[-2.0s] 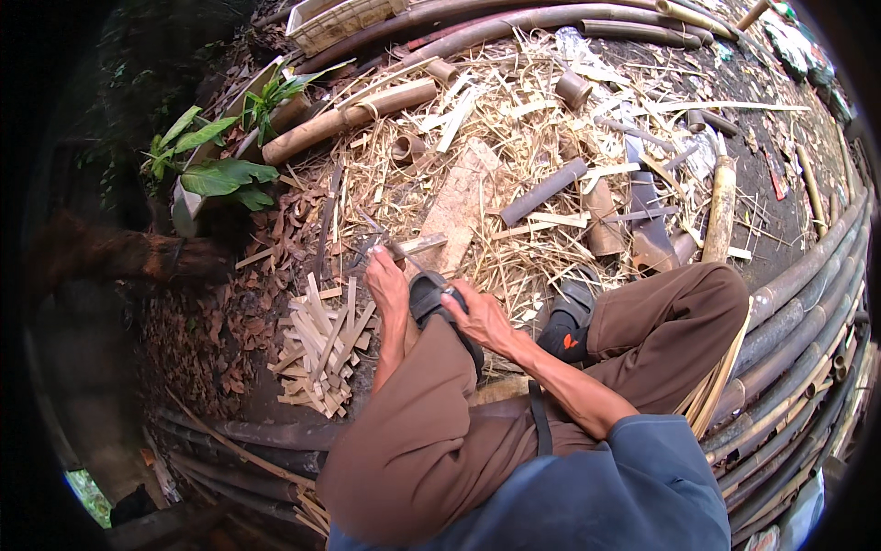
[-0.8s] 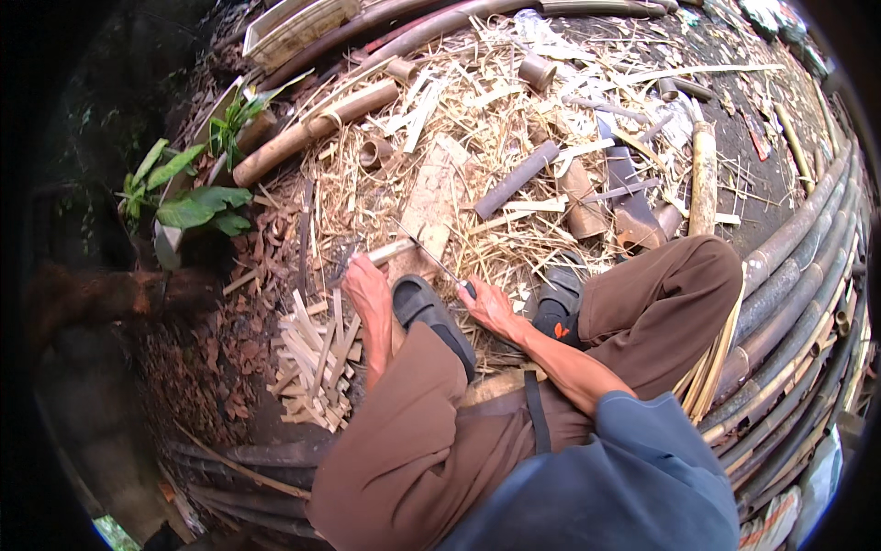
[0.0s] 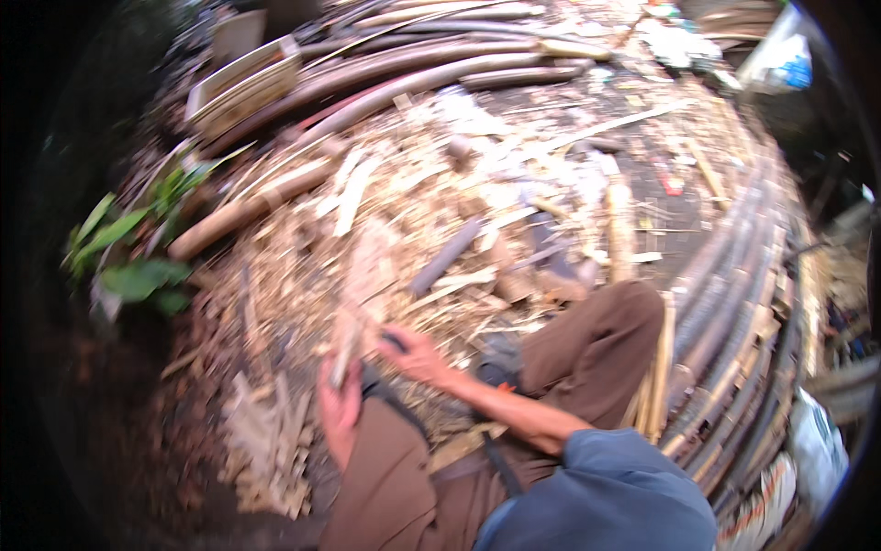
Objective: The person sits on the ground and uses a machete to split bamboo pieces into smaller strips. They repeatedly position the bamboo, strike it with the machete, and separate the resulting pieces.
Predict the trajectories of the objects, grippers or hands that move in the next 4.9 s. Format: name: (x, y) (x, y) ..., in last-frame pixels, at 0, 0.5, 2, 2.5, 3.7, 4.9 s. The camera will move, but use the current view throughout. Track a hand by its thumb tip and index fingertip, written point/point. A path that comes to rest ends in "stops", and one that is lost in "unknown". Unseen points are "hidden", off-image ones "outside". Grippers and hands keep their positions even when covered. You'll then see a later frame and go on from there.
machete with black handle: (377, 331) (365, 282) (354, 314) (354, 315) (357, 296) (372, 310)
short bamboo slat: (343, 353) (263, 350) (361, 326) (362, 325) (371, 319) (342, 334)
left hand: (317, 362)/(327, 347) (288, 350)/(277, 342) (347, 323)/(368, 322) (348, 322)/(367, 320) (359, 319)/(372, 314) (347, 325)/(331, 313)
right hand: (378, 345)/(381, 329) (368, 309)/(374, 296) (379, 330)/(384, 352) (377, 329)/(378, 350) (387, 344)/(380, 322) (398, 346)/(390, 325)

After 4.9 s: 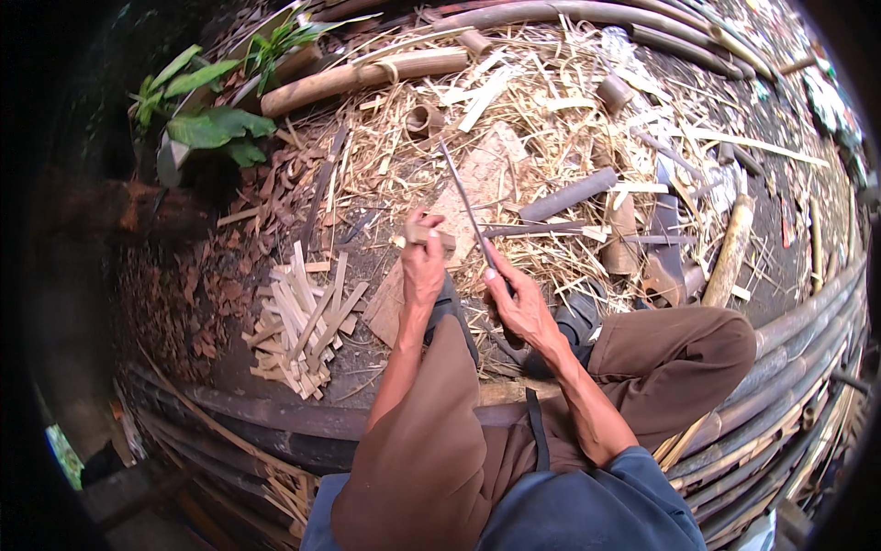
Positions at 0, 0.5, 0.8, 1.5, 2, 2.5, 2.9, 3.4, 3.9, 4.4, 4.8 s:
machete with black handle: (474, 225) (467, 222) (464, 225) (460, 219) (443, 218) (441, 202) (421, 193) (452, 222) (433, 235) (444, 240) (452, 245)
short bamboo slat: (429, 237) (459, 237) (460, 239) (460, 238) (450, 236) (449, 229) (433, 218) (470, 231) (438, 241) (431, 243) (454, 224)
left hand: (438, 230)/(424, 210) (473, 245)/(461, 235) (473, 248)/(463, 231) (473, 246)/(464, 227) (459, 246)/(451, 227) (465, 258)/(416, 215) (406, 292)/(384, 270) (411, 273)/(412, 275) (389, 271)/(407, 281) (417, 289)/(378, 250) (465, 221)/(457, 208)
right hand: (488, 274)/(486, 246) (488, 258)/(472, 248) (487, 259)/(471, 250) (481, 261)/(472, 244) (467, 271)/(463, 243) (470, 261)/(469, 229) (460, 260)/(471, 223) (472, 260)/(483, 236) (454, 288)/(464, 271) (461, 282)/(472, 277) (468, 287)/(474, 269)

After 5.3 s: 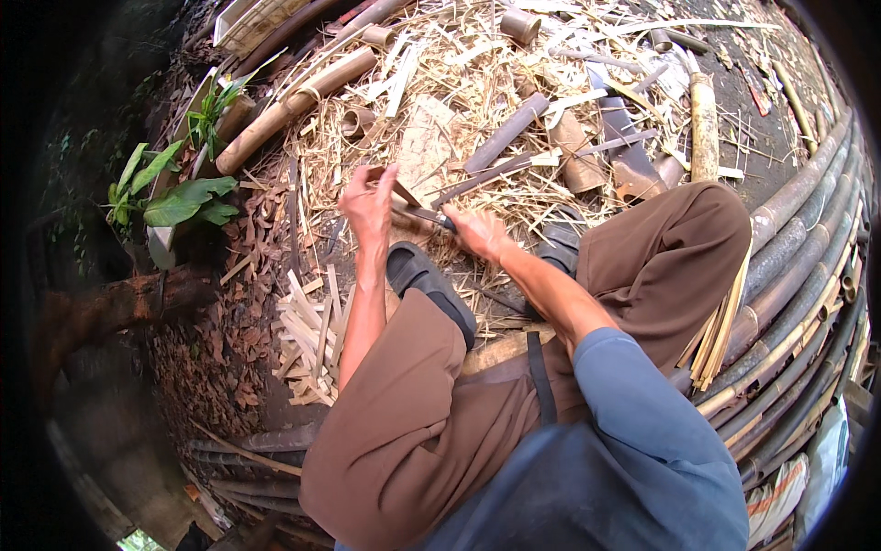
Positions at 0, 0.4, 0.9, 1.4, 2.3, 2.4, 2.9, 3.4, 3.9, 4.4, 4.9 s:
machete with black handle: (416, 212) (438, 241) (403, 252) (433, 238) (448, 236) (444, 244) (444, 228) (385, 256) (437, 230) (406, 183) (397, 200)
short bamboo slat: (396, 209) (355, 224) (355, 224) (355, 224) (355, 224) (355, 224) (334, 221) (362, 230) (343, 223) (361, 220) (383, 220)
thin tan bamboo strip: (401, 190) (344, 163) (382, 229) (377, 233) (323, 307) (321, 328) stops
left hand: (399, 167)/(390, 171) (302, 183)/(311, 183) (340, 235)/(351, 247) (346, 236)/(359, 246) (332, 281)/(318, 287) (349, 240)/(340, 248) (336, 212)/(336, 209) (341, 246)/(350, 241) (337, 225)/(322, 217) (402, 209)/(392, 201) (425, 217)/(410, 203)
right hand: (456, 230)/(452, 216) (471, 275)/(470, 254) (434, 283)/(445, 274) (452, 271)/(460, 270) (473, 261)/(484, 266) (472, 261)/(483, 265) (467, 259)/(481, 268) (428, 279)/(437, 270) (458, 255)/(470, 258) (434, 227)/(426, 191) (423, 216)/(428, 241)

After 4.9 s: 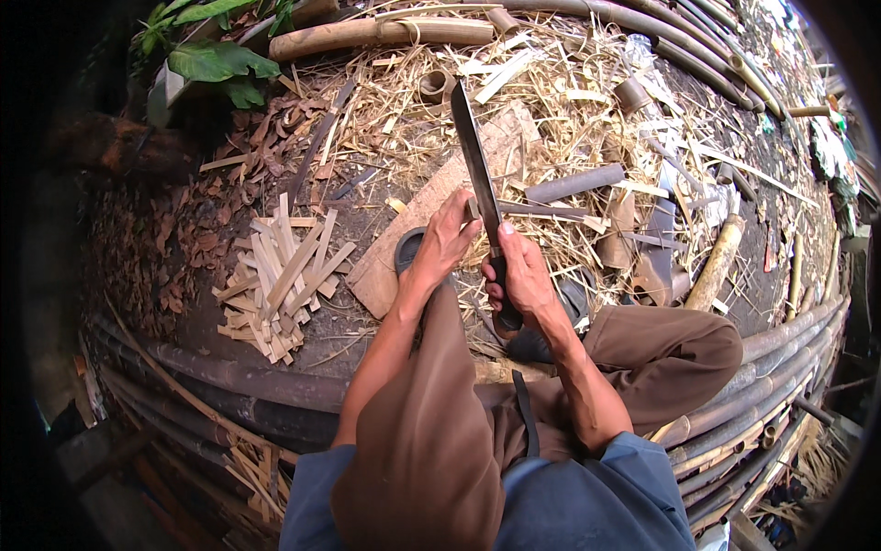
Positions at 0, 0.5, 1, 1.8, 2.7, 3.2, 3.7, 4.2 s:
machete with black handle: (482, 193) (481, 192) (480, 191) (464, 171) (452, 182) (482, 170) (481, 188) (470, 200)
short bamboo slat: (472, 209) (473, 210) (473, 208) (468, 198) (477, 194) (518, 212) (533, 218) (533, 216)
left hand: (484, 220)/(474, 198) (481, 223)/(474, 195) (479, 221)/(476, 195) (472, 209)/(467, 197) (445, 208)/(424, 176) (510, 170)/(497, 152) (525, 180)/(516, 167) (516, 181)/(508, 169)

